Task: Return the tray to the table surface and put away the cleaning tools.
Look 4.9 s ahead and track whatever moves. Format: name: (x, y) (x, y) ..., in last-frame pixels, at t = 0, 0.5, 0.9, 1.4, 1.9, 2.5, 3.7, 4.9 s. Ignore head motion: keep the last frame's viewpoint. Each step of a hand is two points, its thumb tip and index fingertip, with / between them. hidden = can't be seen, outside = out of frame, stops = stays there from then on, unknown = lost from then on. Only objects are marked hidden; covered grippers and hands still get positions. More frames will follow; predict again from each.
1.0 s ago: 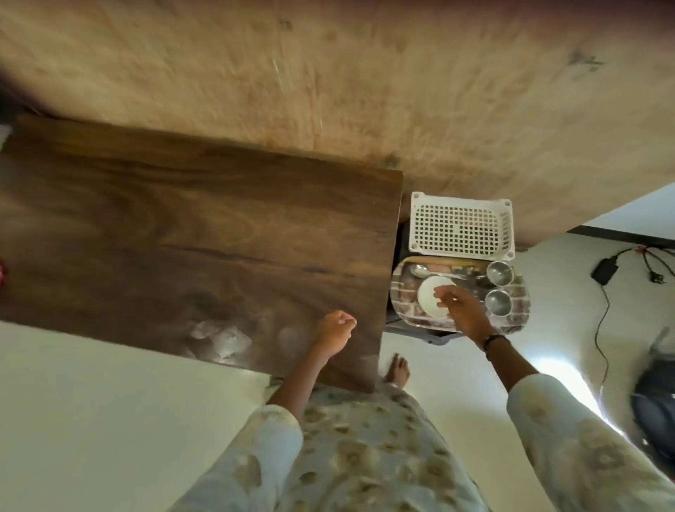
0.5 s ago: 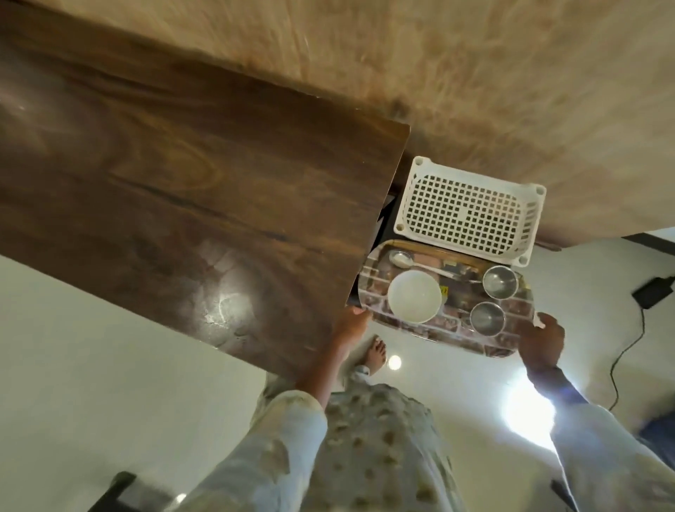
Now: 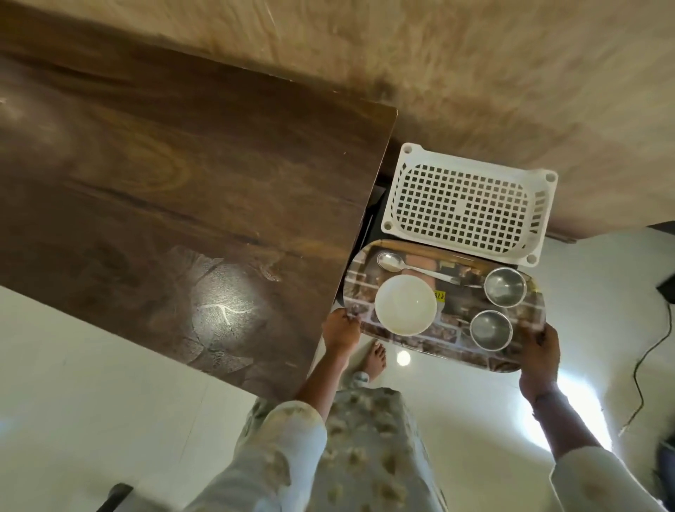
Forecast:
patterned serving tray with dishes: (444, 306) (435, 333) (307, 302) (115, 222) (73, 179) (70, 178) (55, 174) (62, 174)
left hand: (358, 318)/(358, 321) (335, 333)/(336, 333) (208, 322)/(217, 320) (30, 250)/(40, 246) outside outside outside outside
right hand: (521, 322)/(520, 327) (520, 368)/(526, 362) (394, 326)/(403, 313) (190, 230)/(202, 223) (138, 191)/(157, 193) (123, 196)/(139, 194) (109, 194)/(129, 180) (52, 157)/(67, 144)

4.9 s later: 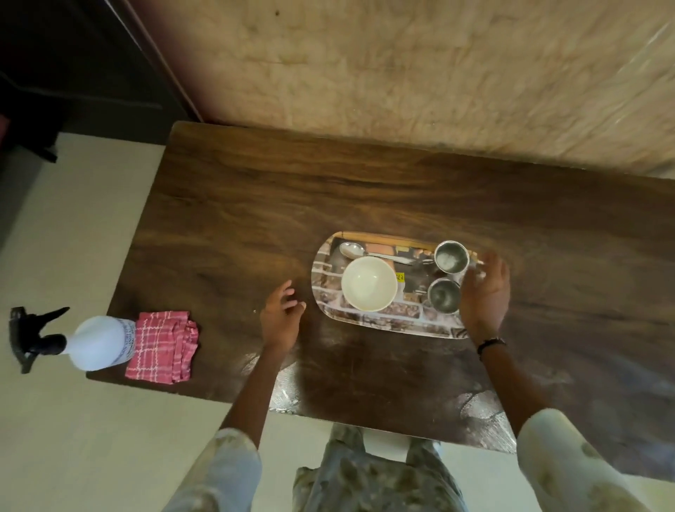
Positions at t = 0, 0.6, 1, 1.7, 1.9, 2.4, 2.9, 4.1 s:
white spray bottle with black trigger: (90, 343) (90, 343) (88, 340) (198, 357) (301, 364) (581, 411) outside outside
red checked cloth: (162, 346) (162, 346) (159, 352) (283, 334) (392, 330) outside outside outside
left hand: (303, 305)/(289, 284) (63, 344)/(1, 358) (76, 336)/(59, 328) (189, 352)/(172, 342) (310, 362)/(288, 347) (654, 428)/(589, 396) outside outside
right hand: (475, 269)/(483, 254) (157, 337)/(165, 297) (161, 351)/(167, 317) (285, 339)/(292, 302) (395, 337)/(392, 316) (672, 376)/(674, 360) outside outside

